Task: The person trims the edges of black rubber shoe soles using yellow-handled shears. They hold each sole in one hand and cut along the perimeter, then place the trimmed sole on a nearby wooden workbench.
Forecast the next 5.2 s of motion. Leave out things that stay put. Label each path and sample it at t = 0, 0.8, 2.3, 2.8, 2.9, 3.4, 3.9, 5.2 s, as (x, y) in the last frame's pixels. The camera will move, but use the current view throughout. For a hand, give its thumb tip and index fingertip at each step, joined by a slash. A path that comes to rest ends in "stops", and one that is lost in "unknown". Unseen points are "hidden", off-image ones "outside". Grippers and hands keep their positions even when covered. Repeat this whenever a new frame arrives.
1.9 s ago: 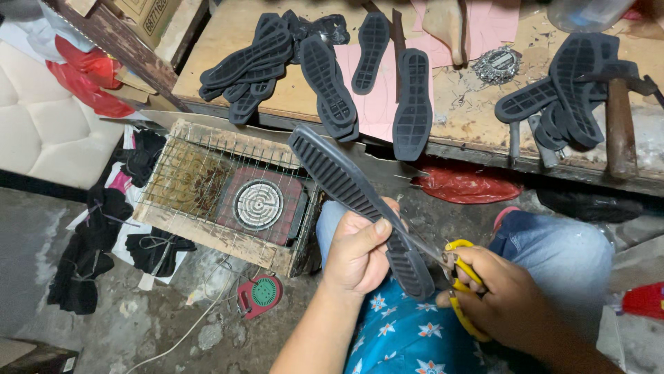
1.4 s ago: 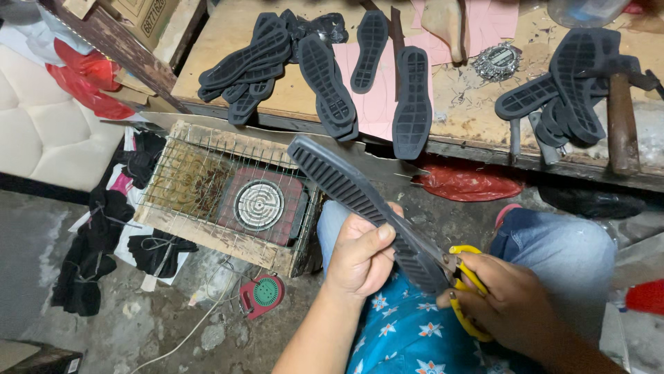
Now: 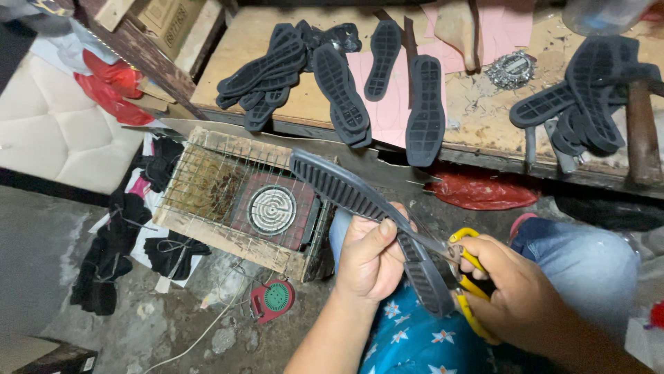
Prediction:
black rubber shoe sole: (380, 213) (372, 197) (402, 228) (417, 238) (420, 241) (423, 240) (423, 248) (370, 215)
yellow-handled shears: (456, 264) (472, 283) (464, 287) (474, 291) (474, 290) (476, 292) (462, 274) (473, 254)
left hand: (388, 226)/(394, 216) (381, 208)/(384, 184) (388, 220)/(390, 189) (405, 228)/(406, 208) (408, 228)/(410, 209) (409, 229)/(412, 210) (408, 234)/(419, 217) (337, 181)/(378, 153)
right hand: (463, 295)/(462, 247) (467, 307)/(456, 283) (464, 304)/(451, 289) (455, 302)/(438, 282) (459, 300)/(444, 282) (463, 298)/(450, 287) (458, 295)/(443, 278) (476, 279)/(455, 267)

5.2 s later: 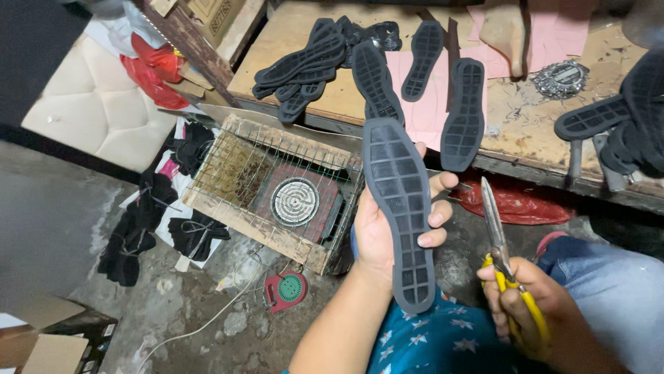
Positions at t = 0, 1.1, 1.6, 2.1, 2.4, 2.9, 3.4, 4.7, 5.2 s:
black rubber shoe sole: (403, 213) (431, 211) (417, 212) (402, 209) (400, 209) (413, 202) (447, 237) (435, 239) (440, 246)
yellow-handled shears: (502, 265) (517, 252) (473, 291) (473, 289) (473, 291) (492, 278) (514, 259) (488, 264) (488, 262)
left hand: (372, 175)/(417, 150) (422, 188)/(407, 158) (373, 156)/(406, 156) (371, 173)/(392, 163) (363, 175)/(389, 167) (363, 167)/(391, 165) (421, 209)/(419, 192) (394, 209)/(394, 191) (413, 221)/(412, 202)
right hand: (503, 290)/(481, 276) (517, 275)/(488, 255) (463, 330)/(463, 288) (460, 327)/(473, 281) (465, 328)/(475, 295) (473, 307)/(488, 269) (496, 295)/(500, 246) (477, 304)/(494, 262) (472, 300)/(492, 251)

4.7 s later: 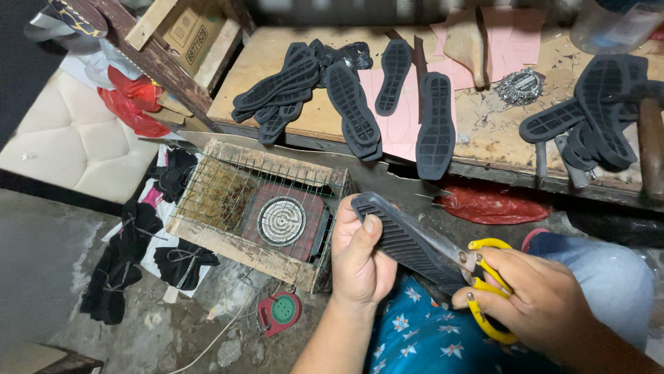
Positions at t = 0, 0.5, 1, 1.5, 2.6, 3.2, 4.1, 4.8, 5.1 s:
black rubber shoe sole: (413, 247) (418, 253) (422, 257) (426, 260) (422, 255) (410, 249) (431, 224) (350, 205) (348, 204)
yellow-handled shears: (469, 267) (468, 265) (469, 260) (474, 263) (483, 252) (499, 265) (515, 215) (488, 259) (488, 262)
left hand: (372, 221)/(371, 203) (391, 231)/(388, 213) (391, 232)/(396, 218) (399, 238)/(406, 225) (410, 244)/(415, 234) (412, 254)/(415, 242) (408, 229)/(443, 237) (357, 214)/(356, 186) (357, 214)/(355, 191)
right hand: (461, 307)/(474, 264) (456, 304)/(471, 254) (463, 297)/(476, 252) (464, 307)/(481, 258) (480, 300)/(495, 240) (520, 321)/(513, 259) (467, 250)/(478, 220) (490, 320)/(497, 268) (496, 316)/(501, 264)

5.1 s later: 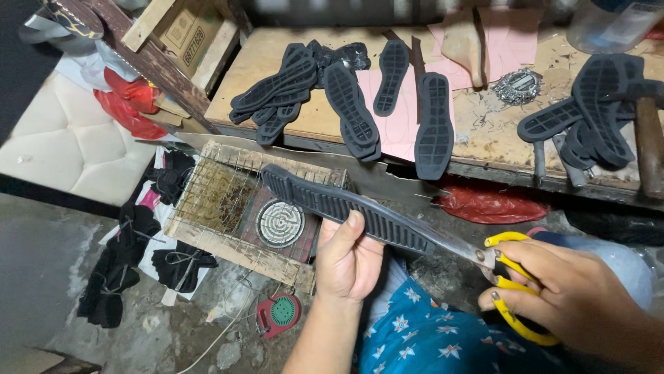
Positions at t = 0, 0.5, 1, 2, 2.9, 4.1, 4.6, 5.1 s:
black rubber shoe sole: (348, 206) (349, 208) (353, 213) (363, 214) (367, 212) (375, 212) (395, 212) (410, 240)
yellow-handled shears: (488, 261) (485, 263) (479, 261) (481, 263) (485, 262) (484, 265) (476, 268) (501, 255)
left hand: (357, 215)/(354, 193) (361, 216)/(361, 196) (369, 221)/(370, 199) (378, 227)/(383, 213) (384, 233)/(381, 210) (377, 216)/(382, 198) (412, 221)/(406, 202) (423, 249)/(422, 226)
right hand: (496, 315)/(501, 263) (486, 308)/(497, 259) (484, 309)/(488, 257) (483, 308)/(488, 259) (488, 307)/(493, 259) (479, 297)/(482, 273) (475, 298)/(476, 281) (502, 304)/(507, 251)

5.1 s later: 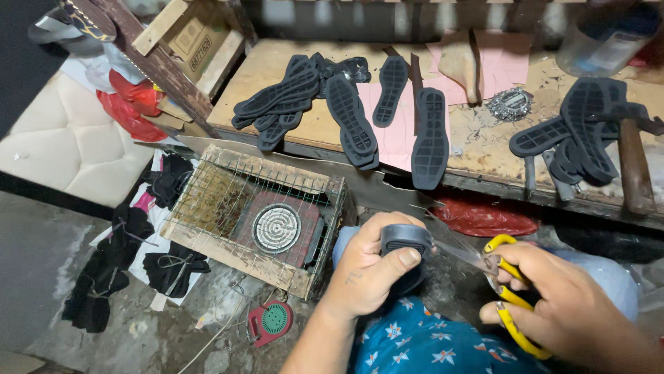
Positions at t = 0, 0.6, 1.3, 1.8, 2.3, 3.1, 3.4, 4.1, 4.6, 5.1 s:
black rubber shoe sole: (405, 247) (408, 245) (406, 248) (412, 253) (376, 261) (397, 268) (392, 278) (391, 296) (390, 297) (397, 264)
yellow-handled shears: (492, 267) (495, 261) (500, 264) (498, 265) (499, 241) (481, 242) (485, 245) (486, 250) (489, 249) (499, 237)
left hand: (417, 256)/(416, 234) (418, 264)/(422, 243) (412, 266)/(412, 244) (419, 272)/(420, 244) (353, 209)/(383, 172) (370, 214)/(413, 203) (369, 215)/(411, 207) (378, 221)/(418, 226) (383, 221)/(421, 234) (372, 223)/(406, 202)
right hand: (492, 315)/(498, 263) (492, 304)/(506, 243) (504, 307)/(512, 254) (505, 308)/(510, 256) (483, 280)/(509, 234) (479, 282)/(499, 240) (486, 288)/(504, 241) (485, 293)/(506, 247) (486, 289)/(504, 235) (491, 280)/(510, 225)

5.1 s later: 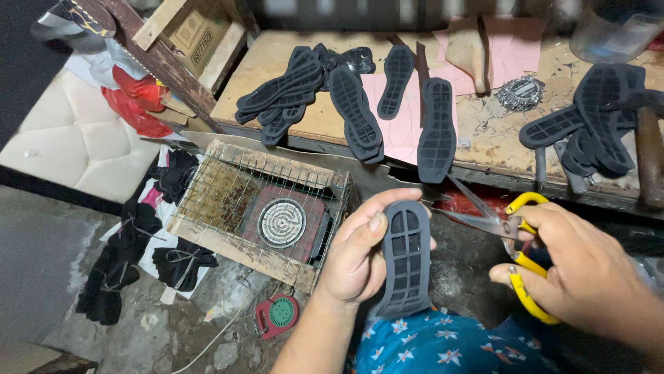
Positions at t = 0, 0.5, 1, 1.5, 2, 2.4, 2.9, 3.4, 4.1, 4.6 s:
black rubber shoe sole: (405, 260) (429, 255) (431, 238) (412, 228) (420, 235) (421, 247) (420, 250) (424, 251) (438, 239) (403, 127)
yellow-handled shears: (509, 231) (482, 243) (497, 237) (465, 255) (465, 249) (499, 218) (498, 221) (501, 220) (481, 257) (537, 252)
left hand: (379, 218)/(413, 197) (380, 227)/(404, 196) (421, 250)/(399, 214) (367, 190)/(380, 168) (404, 196)/(408, 174) (420, 224)/(426, 192) (418, 233)/(427, 199) (418, 226)/(419, 201) (413, 202)/(411, 191) (408, 135)/(407, 117)
right hand: (501, 275)/(521, 219) (477, 285)/(494, 240) (487, 254)/(477, 240) (445, 278)/(450, 251) (455, 275)/(453, 253) (491, 252)/(518, 207) (495, 254)/(518, 212) (490, 251)/(522, 210) (468, 280)/(468, 250) (525, 267)/(544, 245)

